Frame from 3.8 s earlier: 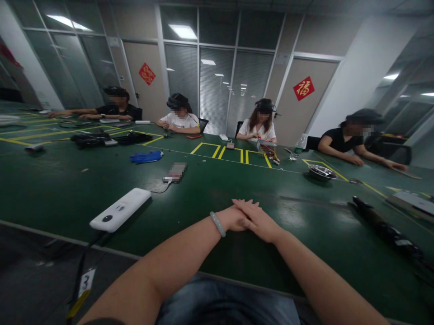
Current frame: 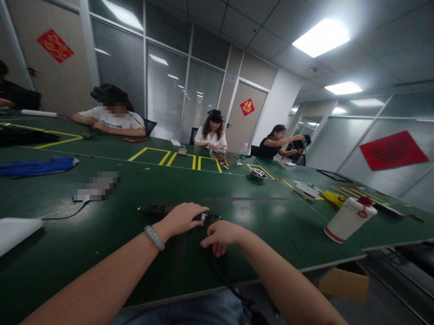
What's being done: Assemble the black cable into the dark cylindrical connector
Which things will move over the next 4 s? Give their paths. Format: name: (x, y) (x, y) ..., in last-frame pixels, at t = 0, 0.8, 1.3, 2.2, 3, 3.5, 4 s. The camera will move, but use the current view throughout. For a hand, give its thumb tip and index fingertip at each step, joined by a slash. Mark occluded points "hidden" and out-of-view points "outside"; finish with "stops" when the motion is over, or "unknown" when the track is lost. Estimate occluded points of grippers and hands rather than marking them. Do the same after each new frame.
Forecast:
dark cylindrical electric screwdriver: (179, 214) (176, 211) (178, 212) (174, 213) stops
black cable: (222, 275) (213, 258) (222, 265) (219, 256) stops
right hand: (203, 246)/(209, 246) (211, 212)/(213, 208) (216, 214)/(217, 215) (215, 216)/(213, 216) (214, 218)/(213, 218) stops

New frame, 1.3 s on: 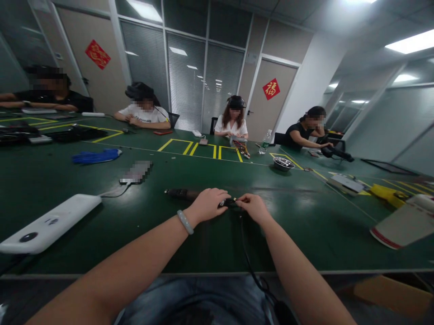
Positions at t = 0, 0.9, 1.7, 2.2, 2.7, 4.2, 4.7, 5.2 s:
black cable: (245, 253) (245, 244) (247, 243) (248, 244) (247, 244) (246, 244) (247, 244) (249, 245)

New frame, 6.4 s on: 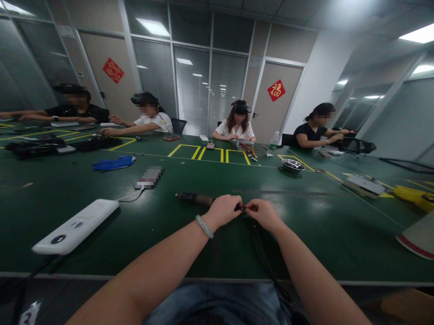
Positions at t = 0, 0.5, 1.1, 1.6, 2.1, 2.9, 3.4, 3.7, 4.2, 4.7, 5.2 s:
dark cylindrical electric screwdriver: (209, 201) (209, 201) (208, 202) (208, 201) (255, 203) (330, 207) stops
black cable: (262, 253) (263, 253) (264, 255) (258, 250) (307, 251) (381, 253) stops
left hand: (241, 211)/(240, 206) (240, 212)/(240, 207) (241, 211)/(240, 207) (243, 213)/(243, 202) (245, 212)/(246, 193) (244, 222)/(247, 208) (244, 212)/(244, 208) (243, 204)/(239, 199) (238, 205)/(236, 206) (244, 215)/(241, 211) (245, 212)/(238, 217)

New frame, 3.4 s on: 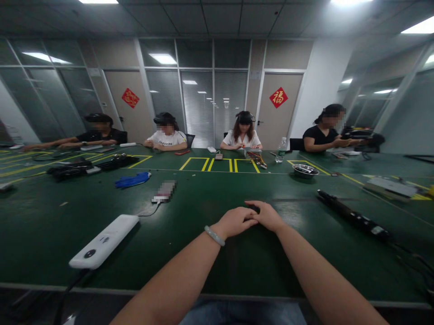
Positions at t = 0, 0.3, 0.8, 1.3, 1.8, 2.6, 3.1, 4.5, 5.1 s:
dark cylindrical electric screwdriver: (351, 215) (351, 215) (351, 215) (351, 215) (351, 215) (346, 210) (265, 207) (221, 208) (229, 208)
black cable: (415, 264) (415, 264) (415, 264) (415, 264) (415, 264) (423, 266) (359, 255) (280, 262) (284, 265)
left hand: (258, 223)/(258, 218) (256, 215)/(252, 209) (252, 215)/(250, 217) (259, 226)/(256, 222) (259, 222)/(253, 228) (258, 225)/(260, 218) (259, 216)/(263, 208) (248, 220)/(251, 215) (251, 217)/(252, 213)
right hand: (249, 217)/(245, 203) (252, 210)/(248, 199) (249, 215)/(247, 207) (251, 217)/(242, 206) (250, 219)/(241, 210) (351, 215)/(366, 218) (278, 215)/(282, 207) (254, 227)/(252, 233) (262, 214)/(262, 215)

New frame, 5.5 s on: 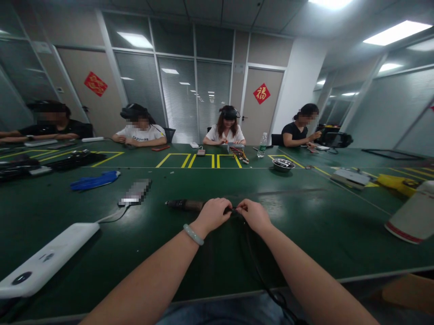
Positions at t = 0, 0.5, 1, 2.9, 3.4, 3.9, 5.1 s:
dark cylindrical electric screwdriver: (200, 208) (198, 207) (197, 208) (312, 205) (315, 207) (315, 207) (236, 209)
black cable: (255, 260) (253, 260) (252, 263) hidden (365, 245) (365, 245) (298, 238)
right hand: (239, 210)/(239, 209) (238, 209)/(238, 210) (237, 211)/(236, 210) (325, 213)/(334, 211) (199, 235)/(193, 215) (244, 198)/(248, 185) (247, 212)/(246, 203)

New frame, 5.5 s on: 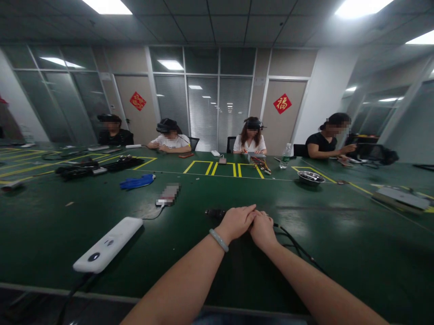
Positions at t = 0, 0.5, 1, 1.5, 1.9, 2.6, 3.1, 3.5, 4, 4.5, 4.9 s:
dark cylindrical electric screwdriver: (237, 217) (234, 219) (229, 218) (235, 216) (238, 218) (236, 217) (234, 218) (236, 216) (284, 218) (338, 220) (338, 220)
black cable: (300, 248) (323, 278) (291, 288) (298, 272) (306, 277) (303, 280) (303, 281) (297, 273) (344, 269) (398, 264) (398, 264)
left hand: (256, 213)/(258, 207) (265, 232)/(266, 215) (252, 228)/(256, 218) (264, 227)/(262, 222) (265, 228)/(264, 224) (264, 226)/(262, 226) (262, 227)/(261, 224) (262, 228)/(267, 213) (267, 231)/(266, 213) (266, 234)/(265, 219) unknown
right hand: (251, 220)/(248, 215) (300, 253)/(300, 246) (266, 250)/(272, 254) (271, 223)/(271, 224) (273, 226)/(271, 225) (271, 227)/(268, 227) (268, 226)/(266, 227) (271, 220)/(269, 219) unknown

